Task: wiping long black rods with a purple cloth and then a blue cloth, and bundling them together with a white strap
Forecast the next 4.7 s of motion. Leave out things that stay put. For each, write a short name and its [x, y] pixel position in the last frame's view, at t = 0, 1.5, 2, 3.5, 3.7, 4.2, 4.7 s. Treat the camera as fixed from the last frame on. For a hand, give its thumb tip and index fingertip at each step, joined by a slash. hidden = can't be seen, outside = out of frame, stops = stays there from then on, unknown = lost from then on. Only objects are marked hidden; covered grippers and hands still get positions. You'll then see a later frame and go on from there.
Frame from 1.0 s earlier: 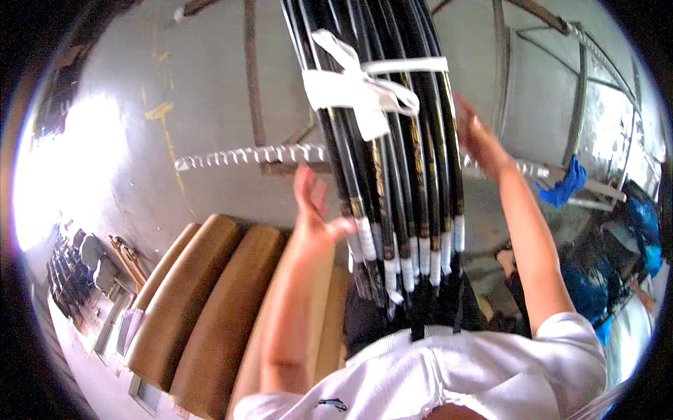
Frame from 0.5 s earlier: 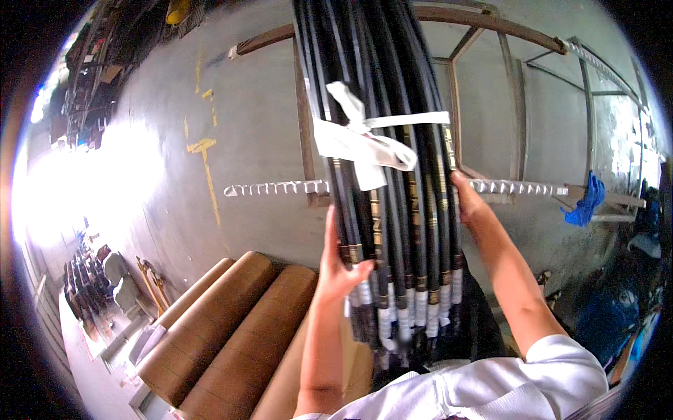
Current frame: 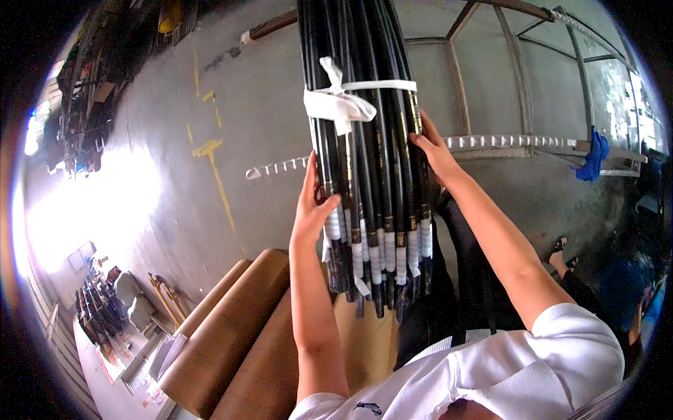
bundle of black rods tied with a white strap: [365, 110] [357, 86] stops
blue cloth: [594, 155] [594, 155] [594, 155] [593, 151] [634, 176] hidden hidden
left hand: [339, 196]/[316, 156] [571, 343]/[566, 335] [633, 231]/[613, 227] [645, 185]/[644, 182] [642, 198]/[640, 193] [652, 233]/[654, 222] [533, 284]/[521, 291]
right hand: [411, 133]/[418, 112] [590, 368]/[593, 368] [621, 335]/[624, 334] [593, 161]/[590, 159] [635, 178]/[629, 168] unknown

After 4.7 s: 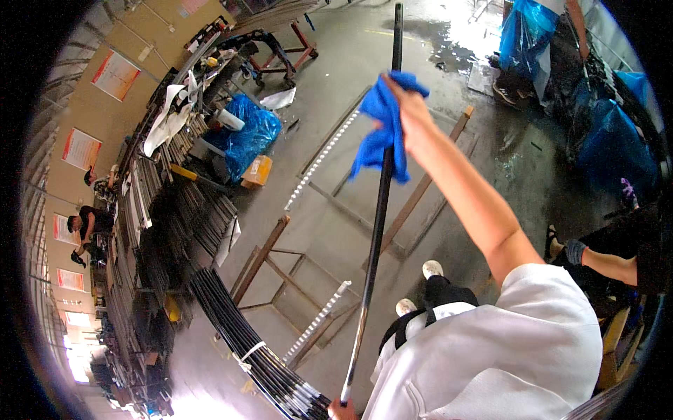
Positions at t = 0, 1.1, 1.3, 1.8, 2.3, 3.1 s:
long black rod with a white band: [382, 205] [335, 274] [340, 312] [281, 306] [290, 316] [343, 374]
blue cloth: [386, 124] [315, 239] [341, 98] [355, 289] [393, 321] [508, 302]
left hand: [355, 384]/[348, 391] [365, 392]/[360, 391] outside [347, 357]/[349, 363] [344, 362]/[333, 363] [478, 310]/[489, 285]
right hand: [386, 73]/[388, 92] [305, 182]/[313, 191] [327, 57]/[324, 67] [362, 250]/[363, 254] [427, 320]/[407, 307] [502, 310]/[492, 294]

